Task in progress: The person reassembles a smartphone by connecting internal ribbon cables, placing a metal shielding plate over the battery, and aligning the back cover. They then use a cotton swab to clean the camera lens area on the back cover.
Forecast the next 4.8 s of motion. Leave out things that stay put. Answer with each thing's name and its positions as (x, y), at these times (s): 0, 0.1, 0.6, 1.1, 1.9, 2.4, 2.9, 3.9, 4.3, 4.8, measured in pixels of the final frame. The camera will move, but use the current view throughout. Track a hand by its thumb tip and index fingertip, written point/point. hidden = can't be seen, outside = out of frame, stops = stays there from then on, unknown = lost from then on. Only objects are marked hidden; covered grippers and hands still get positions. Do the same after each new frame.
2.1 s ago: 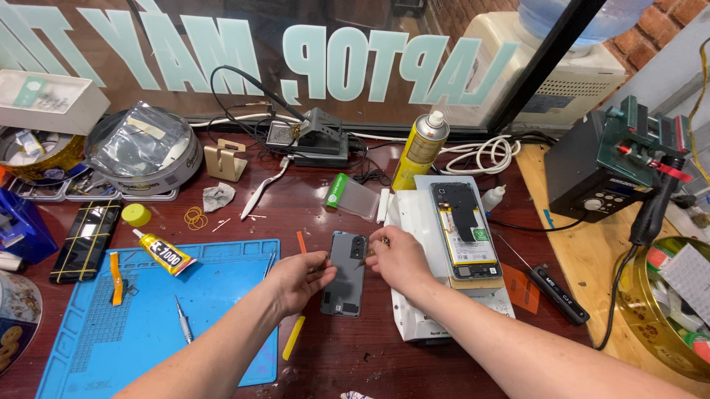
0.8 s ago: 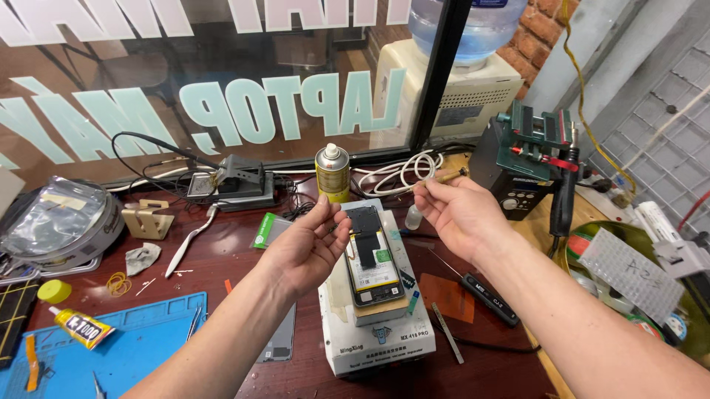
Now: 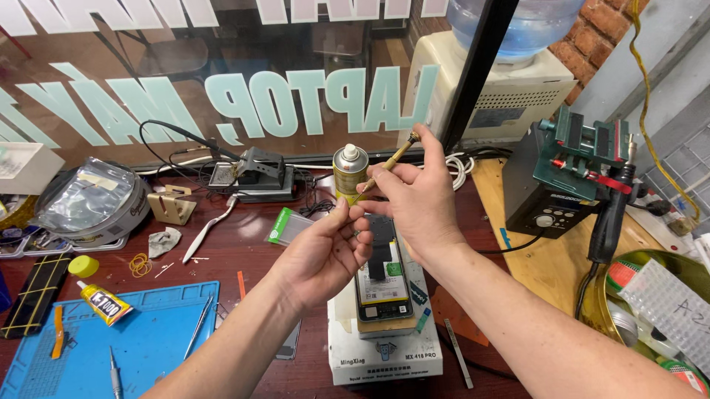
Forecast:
gold precision screwdriver: (392, 161) (391, 160) (389, 170) (387, 172) (381, 184) (378, 187) (362, 188) hidden hidden hidden
left hand: (337, 200)/(357, 214) (339, 197)/(357, 213) (345, 203)/(356, 223) (343, 202)/(359, 227) (359, 225)/(354, 231) (358, 223)/(353, 230) (357, 221)/(354, 229) (352, 223)/(348, 229) stops
right hand: (375, 169)/(411, 127) (374, 167)/(411, 126) (375, 177)/(408, 136) (376, 179)/(406, 138) (374, 199)/(392, 153) (371, 201)/(384, 155) (353, 188)/(354, 175) (356, 196)/(356, 183) (350, 194)/(353, 186) (353, 203)/(338, 192)

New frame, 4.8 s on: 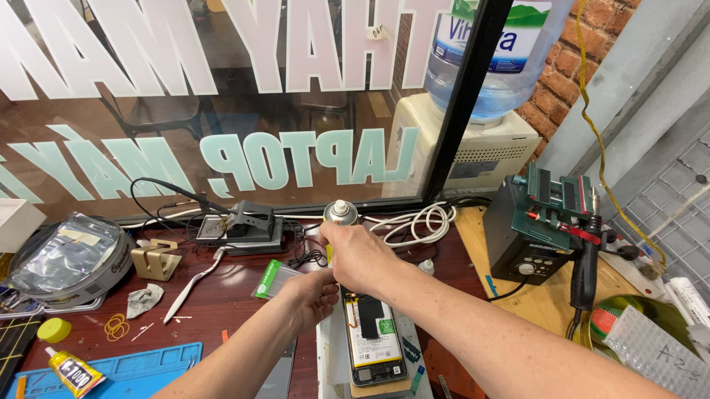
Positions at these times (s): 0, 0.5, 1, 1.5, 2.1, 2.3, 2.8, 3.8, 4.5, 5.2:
gold precision screwdriver: hidden (333, 237) (385, 214) (386, 221) (390, 219) (394, 218) (393, 218) (363, 234) (367, 244) (367, 247)
left hand: (340, 269)/(335, 281) (322, 274)/(323, 276) (319, 260)/(329, 247) (321, 254)/(337, 235) (316, 239)/(335, 234) (323, 244)/(341, 230) (328, 243)/(345, 241) (305, 235)/(346, 240) (304, 237)/(358, 249) (306, 240)/(356, 250)
right hand: (342, 256)/(327, 245) (348, 251)/(335, 241) (387, 205)/(394, 188) (391, 211)/(396, 195) (389, 213)/(398, 192) (392, 209)/(401, 189) (396, 209)/(406, 189) (365, 227)/(370, 192) (363, 237)/(370, 211) (364, 239)/(370, 216)

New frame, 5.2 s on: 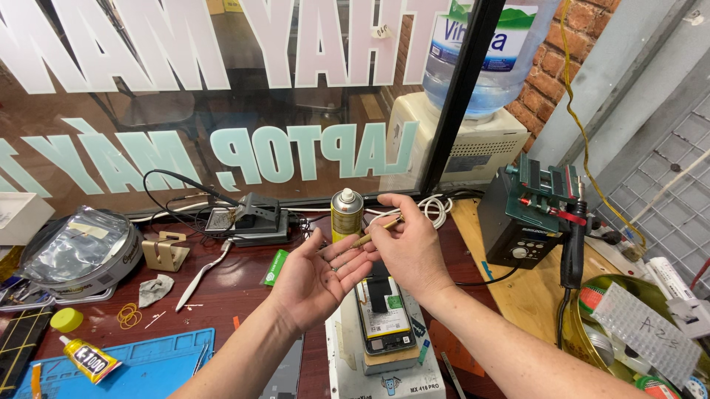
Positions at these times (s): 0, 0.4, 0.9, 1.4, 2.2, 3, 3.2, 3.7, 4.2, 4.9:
gold precision screwdriver: (374, 233) (375, 233) (391, 230) (395, 243) (393, 246) (388, 242) (386, 244) (388, 245) (384, 245) (360, 224)
left hand: (314, 228)/(362, 238) (316, 225)/(360, 237) (322, 242)/(342, 249) (329, 261)/(346, 267) (333, 264)/(349, 269) stops
right hand: (372, 225)/(376, 204) (374, 226)/(379, 203) (391, 223)/(399, 202) (398, 238)/(406, 223) (397, 239)/(405, 223) (388, 239)/(391, 218) (390, 240)/(392, 219) (392, 241)/(396, 221) (388, 243)/(388, 220) (363, 232)/(361, 223)

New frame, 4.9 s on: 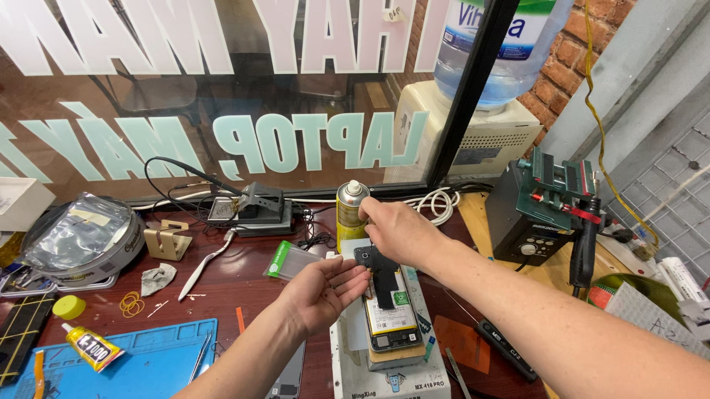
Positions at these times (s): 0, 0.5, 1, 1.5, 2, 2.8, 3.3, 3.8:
gold precision screwdriver: (365, 217) (363, 214) (364, 212) (362, 208) (363, 209) (384, 208) (378, 214) (382, 217)
left hand: (338, 259)/(355, 264) (339, 259)/(357, 265) (338, 259)/(357, 265) (339, 261)/(357, 266) (341, 264)/(358, 267) (310, 219)/(358, 231) (314, 218)/(371, 233) (319, 219)/(376, 238)
right hand: (367, 226)/(366, 216) (364, 227)/(372, 222) (373, 225)/(370, 215) (364, 218)/(366, 210) (371, 221)/(370, 210) (385, 203)/(399, 183) (368, 218)/(387, 184) (374, 218)/(392, 187)

